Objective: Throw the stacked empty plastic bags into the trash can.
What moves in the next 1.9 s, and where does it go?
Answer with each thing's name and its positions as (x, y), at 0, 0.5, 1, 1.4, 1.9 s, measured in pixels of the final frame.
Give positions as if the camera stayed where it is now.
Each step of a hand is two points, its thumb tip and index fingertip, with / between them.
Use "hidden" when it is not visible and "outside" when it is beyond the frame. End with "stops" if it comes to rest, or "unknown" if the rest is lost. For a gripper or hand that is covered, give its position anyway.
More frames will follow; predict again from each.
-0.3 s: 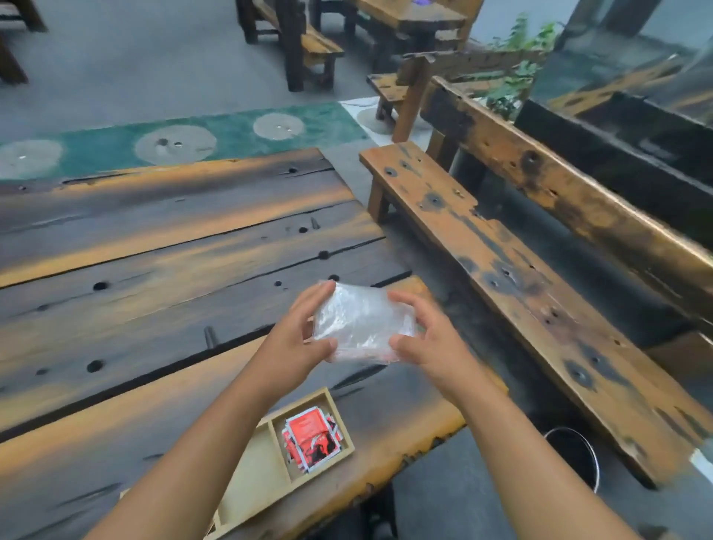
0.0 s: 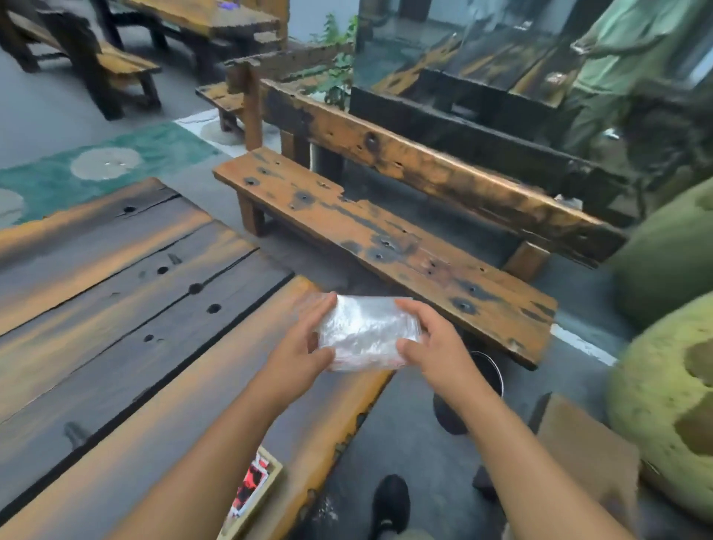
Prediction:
stack of clear plastic bags: (368, 332) (549, 334) (571, 332) (519, 359) (484, 380)
left hand: (331, 352)/(336, 297) (507, 335)/(520, 300) (540, 328)/(549, 307) (495, 356)/(503, 342) (466, 376)/(470, 365)
right hand: (399, 346)/(393, 305) (579, 354)/(583, 323) (595, 350)/(599, 327) (536, 372)/(538, 356) (498, 390)/(501, 380)

